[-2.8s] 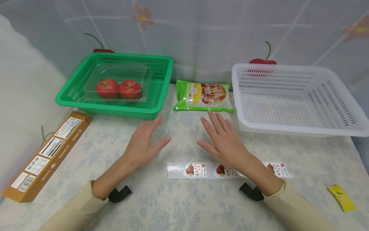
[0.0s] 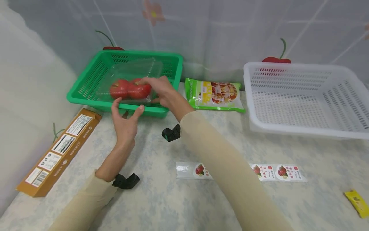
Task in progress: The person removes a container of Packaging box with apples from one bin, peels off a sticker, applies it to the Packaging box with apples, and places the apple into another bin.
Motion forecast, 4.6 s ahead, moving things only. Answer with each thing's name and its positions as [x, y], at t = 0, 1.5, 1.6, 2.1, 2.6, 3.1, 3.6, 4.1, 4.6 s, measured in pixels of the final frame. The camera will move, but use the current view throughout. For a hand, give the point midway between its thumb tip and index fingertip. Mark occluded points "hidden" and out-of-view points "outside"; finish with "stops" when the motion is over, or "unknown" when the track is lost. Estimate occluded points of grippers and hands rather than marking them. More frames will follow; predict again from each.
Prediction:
clear plastic box with two apples: [130, 81] [160, 83] [168, 88] [206, 119] [210, 138] [209, 140] [206, 135] [210, 127] [210, 124]
right hand: [145, 82] [194, 89] [204, 94] [249, 130] [249, 147] [246, 148] [241, 145] [242, 130] [245, 125]

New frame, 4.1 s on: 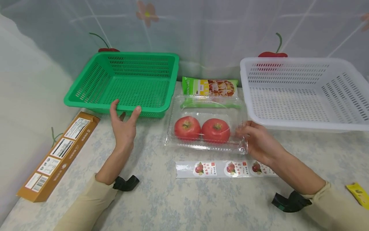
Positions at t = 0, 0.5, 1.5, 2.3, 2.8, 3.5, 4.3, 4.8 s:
left hand: [129, 103] [130, 103] [132, 109] [188, 169] stops
right hand: [240, 127] [242, 121] [254, 132] [217, 169] [196, 169] [197, 171] [201, 168] [205, 171]

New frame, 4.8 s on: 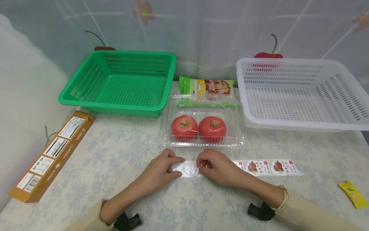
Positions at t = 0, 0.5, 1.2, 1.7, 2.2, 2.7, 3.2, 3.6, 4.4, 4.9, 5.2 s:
white apple label sticker: [199, 169] [203, 172] [209, 169] [213, 157] [207, 118] [202, 117] [200, 116] [201, 115] [200, 117] stops
left hand: [184, 167] [184, 168] [184, 168] [184, 168] [184, 167] [177, 157] [166, 127] [174, 124] stops
right hand: [201, 170] [208, 174] [211, 169] [219, 155] [214, 117] [208, 116] [206, 117] [207, 116] [204, 118] [205, 114] [204, 122]

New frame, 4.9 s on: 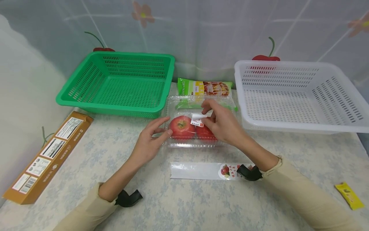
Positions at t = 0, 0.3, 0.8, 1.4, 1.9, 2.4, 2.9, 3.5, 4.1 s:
right hand: [203, 115] [202, 123] [198, 120] [195, 116] [195, 115] [197, 115] [205, 116] [204, 122] [202, 115]

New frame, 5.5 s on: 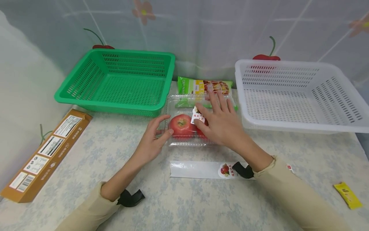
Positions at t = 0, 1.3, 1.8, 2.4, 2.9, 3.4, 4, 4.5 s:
clear plastic box with two apples: [201, 121] [201, 121] [201, 121] [202, 121] [202, 128] [202, 137] [218, 121] [267, 91]
white apple label sticker: [197, 116] [199, 114] [199, 114] [199, 114] [199, 120] [199, 128] [213, 111] [259, 79]
left hand: [173, 124] [173, 123] [172, 123] [171, 122] [168, 129] [162, 138] [172, 125] [217, 94]
right hand: [198, 112] [309, 120] [320, 116] stops

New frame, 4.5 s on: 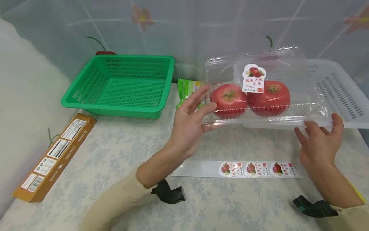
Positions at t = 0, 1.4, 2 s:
clear plastic box with two apples: [262, 90] [291, 95] [290, 94]
white apple label sticker: [254, 78] [291, 85] [289, 87]
left hand: [213, 94] [272, 88] [275, 89]

